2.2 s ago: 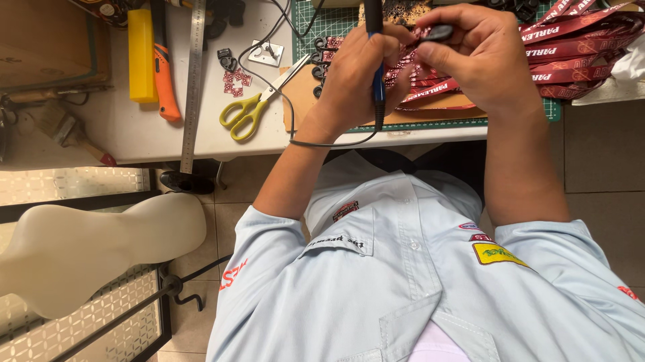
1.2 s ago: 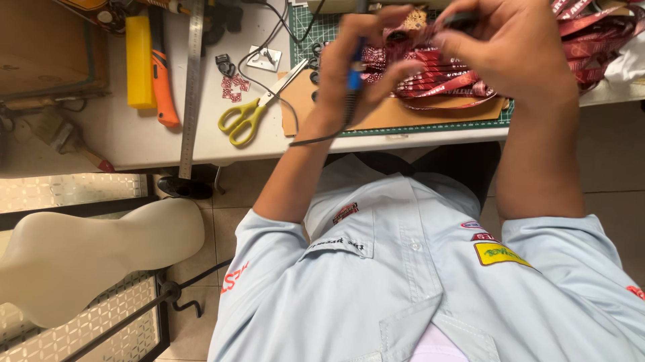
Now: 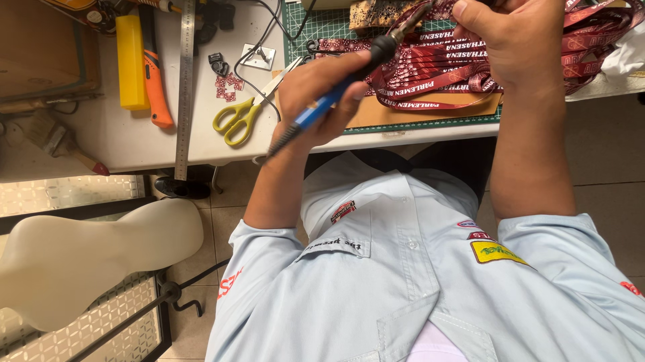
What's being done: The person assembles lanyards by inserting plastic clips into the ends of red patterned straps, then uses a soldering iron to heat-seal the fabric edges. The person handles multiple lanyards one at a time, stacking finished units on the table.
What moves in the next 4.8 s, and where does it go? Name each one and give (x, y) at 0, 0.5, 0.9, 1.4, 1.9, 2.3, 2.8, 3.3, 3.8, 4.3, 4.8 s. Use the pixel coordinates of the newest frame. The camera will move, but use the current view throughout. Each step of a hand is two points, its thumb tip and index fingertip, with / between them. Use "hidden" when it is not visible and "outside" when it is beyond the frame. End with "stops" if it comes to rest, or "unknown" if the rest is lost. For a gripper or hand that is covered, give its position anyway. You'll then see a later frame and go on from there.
blue soldering iron: (348, 82) (356, 95) (362, 96) (349, 91) (358, 57) (363, 59) (334, 67) (358, 78) (359, 86) (360, 83) (354, 49)
red lanyard with black clip: (381, 80) (388, 85) (394, 89) (382, 89) (394, 84) (393, 78) (383, 90) (390, 93) (389, 94) (390, 95) (385, 96)
left hand: (366, 83)/(359, 51) (380, 80)/(375, 60) (386, 83)/(382, 62) (374, 83)/(368, 55) (403, 58)/(374, 46) (398, 64)/(373, 61) (355, 78)/(353, 12) (379, 76)/(367, 49) (383, 79)/(372, 61) (385, 74)/(375, 56) (394, 51)/(375, 38)
right hand: (458, 4)/outside (451, 12)/outside (447, 17)/(454, 2) (443, 17)/(447, 5) (409, 54)/(409, 44) (414, 47)/(411, 33) (435, 16)/(438, 12) outside/(461, 1) (449, 7)/(461, 2) (438, 11)/(439, 6) (421, 41)/(418, 40)

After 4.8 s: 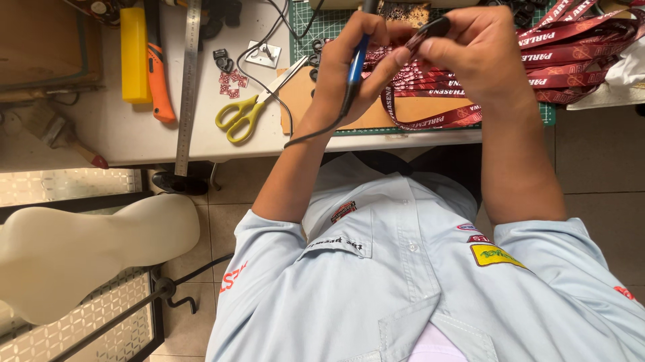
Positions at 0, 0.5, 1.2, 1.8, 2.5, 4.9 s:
blue soldering iron: (361, 48) (356, 56) (340, 56) (362, 90) (367, 93) hidden
red lanyard with black clip: (389, 97) (392, 111) (409, 91) (407, 90) (407, 92) (402, 121)
left hand: (400, 51)/(382, 38) (407, 66)/(379, 44) (357, 70)/(356, 10) (385, 78)/(386, 58) (391, 81)/(393, 61) (245, 11)/(252, 13)
right hand: (426, 42)/(424, 41) (417, 41)/(419, 42) (443, 7)/(443, 2) (448, 13)/(460, 5) (441, 20)/(448, 9) (408, 74)/(414, 20)

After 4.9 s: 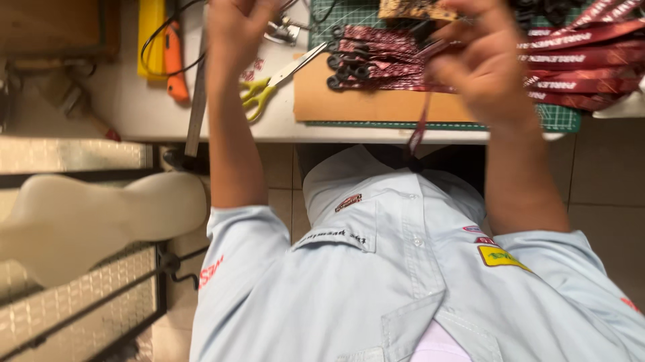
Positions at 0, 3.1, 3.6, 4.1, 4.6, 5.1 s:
red printed lanyard strap: hidden hidden hidden (432, 8) (410, 18) (416, 61)
left hand: outside (421, 11)/outside outside (295, 70)/(291, 52) (240, 34)/(241, 42) (326, 90)/(327, 63)

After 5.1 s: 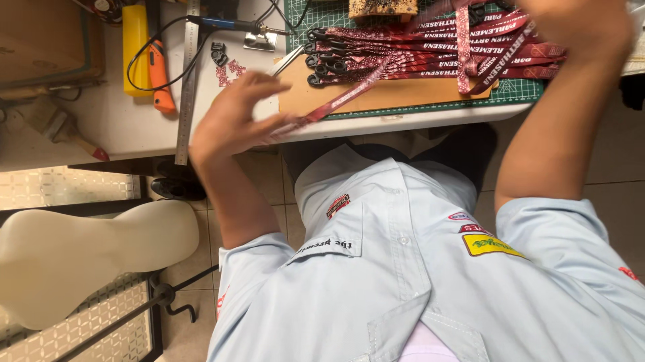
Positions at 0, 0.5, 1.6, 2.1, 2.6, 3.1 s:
red printed lanyard strap: (378, 72) (404, 43) (418, 19) (397, 40) (391, 32) (387, 37)
left hand: (292, 109)/(291, 83) (389, 43)/(400, 17) (303, 20)/(312, 31) (382, 48)/(388, 44) (360, 53)/(365, 46) (355, 56)/(357, 51)
right hand: (457, 47)/(455, 40) (415, 82)/(413, 35) (455, 27)/(454, 25) (434, 11)/(421, 7) outside outside/(489, 11)

